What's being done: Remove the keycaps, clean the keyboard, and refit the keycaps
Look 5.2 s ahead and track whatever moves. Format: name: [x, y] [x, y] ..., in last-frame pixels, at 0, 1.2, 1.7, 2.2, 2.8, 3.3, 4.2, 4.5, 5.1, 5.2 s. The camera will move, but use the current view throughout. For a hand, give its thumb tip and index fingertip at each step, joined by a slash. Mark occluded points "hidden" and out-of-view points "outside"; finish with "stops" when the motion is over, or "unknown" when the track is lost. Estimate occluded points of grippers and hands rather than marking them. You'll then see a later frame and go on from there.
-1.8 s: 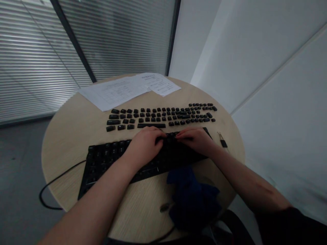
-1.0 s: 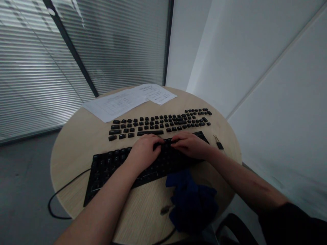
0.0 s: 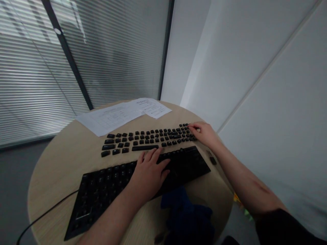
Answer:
black keycap: [181, 125] [181, 125] [177, 119] [179, 122] [176, 147] [176, 157] hidden hidden hidden hidden
black keycap: [184, 125] [184, 125] [184, 121] [187, 119] [185, 150] [183, 155] hidden hidden hidden hidden
black keycap: [186, 125] [186, 125] [186, 125] [186, 125] [186, 125] [186, 125] [186, 125] [187, 122] [183, 132] [183, 145]
black keycap: [191, 125] [191, 125] [191, 125] [191, 125] [191, 125] [191, 125] [191, 125] [190, 123] [193, 134] [191, 145]
left hand: [166, 169]/[169, 160] [171, 151]/[170, 142] [179, 120]/[175, 121] [177, 126]/[177, 125] [175, 151]/[176, 149] [175, 161]/[177, 160] [182, 126]/[182, 127] [186, 122]/[186, 123] [183, 132]/[184, 133] [182, 145]/[183, 146]
right hand: [190, 128]/[187, 128] [188, 120]/[186, 119] [183, 124]/[181, 123] [185, 121]/[183, 121] [183, 155]/[181, 154] [181, 158]/[179, 159] [198, 118]/[195, 118] [192, 124]/[189, 123] [194, 134]/[193, 134] [193, 146]/[192, 146]

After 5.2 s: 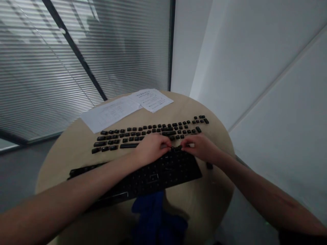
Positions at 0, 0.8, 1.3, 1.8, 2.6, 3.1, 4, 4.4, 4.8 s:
black keycap: [170, 146] [171, 153] [171, 153] hidden hidden hidden hidden hidden hidden
black keycap: [180, 146] [176, 152] [175, 152] hidden hidden hidden hidden hidden hidden
black keycap: [196, 118] [196, 118] [196, 118] [196, 118] [187, 124] [181, 150] stops
black keycap: [200, 117] [200, 117] [200, 117] [200, 117] [192, 133] [184, 148] [185, 148] hidden hidden
left hand: [169, 147]/[171, 147] [169, 157]/[172, 159] [170, 158]/[170, 159] [189, 114]/[188, 115] [186, 125]/[185, 125] [182, 154]/[179, 153] stops
right hand: [184, 147]/[183, 148] [179, 155]/[177, 157] [178, 156]/[176, 157] [205, 113]/[202, 111] [195, 133]/[192, 131] [188, 154]/[184, 152] [194, 154]/[187, 150] [212, 113]/[209, 112] [203, 116]/[203, 114]

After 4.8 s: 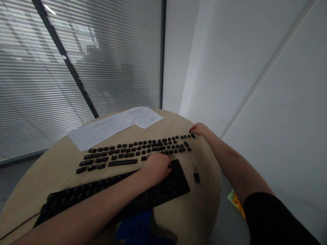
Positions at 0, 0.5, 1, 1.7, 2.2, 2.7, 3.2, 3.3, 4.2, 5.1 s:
black keycap: [191, 131] [184, 158] [180, 163] [181, 162] hidden hidden hidden hidden hidden hidden
black keycap: hidden hidden hidden hidden [90, 153] [90, 153] [92, 156] [90, 155] [33, 240] [34, 238]
black keycap: hidden hidden hidden hidden [89, 155] [89, 155] [93, 155] [94, 155] [41, 237] [41, 236]
left hand: [169, 169]/[167, 169] [171, 169]/[167, 168] [171, 169]/[168, 167] [100, 154]/[102, 150] unknown
right hand: [191, 131]/[191, 129] [186, 158]/[183, 157] [181, 167]/[178, 166] [182, 166]/[178, 164] [183, 168]/[182, 169] [159, 157]/[158, 155] [102, 152]/[103, 152] [102, 153]/[104, 153] [57, 227]/[60, 226] [57, 230]/[63, 230]

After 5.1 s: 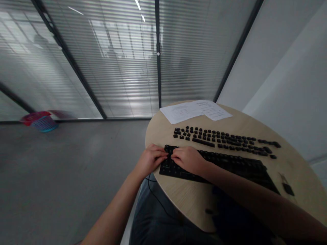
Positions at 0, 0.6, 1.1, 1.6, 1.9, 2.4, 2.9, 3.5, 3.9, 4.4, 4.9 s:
black keycap: [188, 127] [188, 127] [188, 127] [188, 127] [188, 127] [188, 127] [188, 127] [188, 127] [189, 125] [181, 130] [178, 158]
black keycap: [192, 128] [192, 128] [192, 128] [192, 128] [192, 128] [192, 128] [192, 128] [192, 128] [192, 126] [190, 132] [181, 158]
left hand: [166, 157]/[168, 156] [165, 157]/[168, 156] [166, 157]/[168, 156] [166, 158]/[168, 157] [163, 157]/[166, 154] [161, 155]/[163, 153] [160, 146]/[163, 145] [184, 124]/[186, 124] [186, 127]/[189, 127] [180, 134]/[181, 133] [176, 159]/[178, 159]
right hand: [173, 159]/[173, 161] [173, 159]/[172, 160] [173, 157]/[171, 158] [172, 158]/[172, 161] [173, 157]/[172, 160] [173, 158]/[172, 161] [173, 159]/[174, 161] [198, 126]/[195, 126] [192, 127]/[191, 127] [191, 133]/[189, 133] [182, 158]/[181, 161]

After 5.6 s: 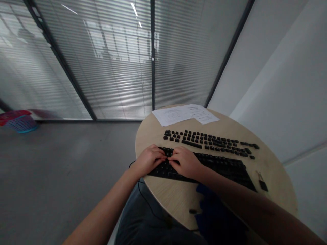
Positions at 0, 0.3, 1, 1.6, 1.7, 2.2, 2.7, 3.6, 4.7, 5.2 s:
black keycap: [186, 131] [186, 131] [186, 127] [185, 130] [181, 137] [174, 159] [174, 158] hidden hidden hidden
black keycap: [190, 132] [190, 132] [190, 128] [188, 136] [184, 149] [177, 161] [177, 160] hidden hidden hidden
black keycap: [194, 133] [194, 133] [194, 133] [194, 133] [194, 133] [194, 133] [194, 133] [196, 129] [183, 159] [183, 158]
black keycap: [198, 133] [198, 133] [198, 133] [198, 133] [198, 133] [198, 133] [198, 133] [197, 131] [185, 161] [185, 159]
left hand: [165, 160]/[167, 161] [164, 160]/[165, 162] [183, 128]/[184, 127] [183, 130]/[184, 130] [179, 138]/[180, 138] [173, 161]/[174, 161] [172, 159]/[173, 161] [193, 131]/[195, 130] [183, 161]/[184, 162] [182, 161]/[183, 163]
right hand: [170, 162]/[169, 162] [171, 164]/[168, 161] [191, 130]/[190, 130] [190, 137]/[188, 137] [186, 148]/[184, 147] [178, 161]/[178, 162] [177, 164]/[178, 163] [200, 131]/[198, 131] [187, 161]/[186, 163] [187, 161]/[185, 162]

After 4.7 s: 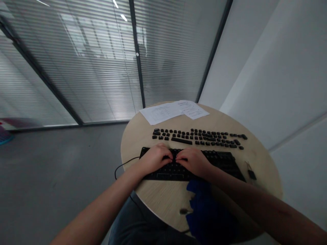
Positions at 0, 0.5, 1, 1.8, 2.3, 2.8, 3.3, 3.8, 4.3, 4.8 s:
black keycap: [192, 130] [192, 130] [192, 130] [192, 130] [192, 128] [182, 152] [181, 158] stops
black keycap: [196, 130] [196, 130] [196, 130] [196, 130] [196, 128] [186, 154] [184, 159] stops
left hand: [172, 161]/[173, 162] [172, 161]/[172, 163] [171, 161]/[171, 163] [183, 128]/[185, 129] [191, 127]/[193, 128] [181, 152]/[182, 154] [179, 160]/[181, 162] stops
right hand: [177, 161]/[175, 163] [177, 160]/[175, 162] [176, 161]/[175, 163] [202, 127]/[199, 126] [197, 128]/[194, 129] [188, 157]/[185, 157] [185, 161]/[183, 162] [186, 164]/[185, 163] [186, 161]/[186, 163] [187, 161]/[185, 162]

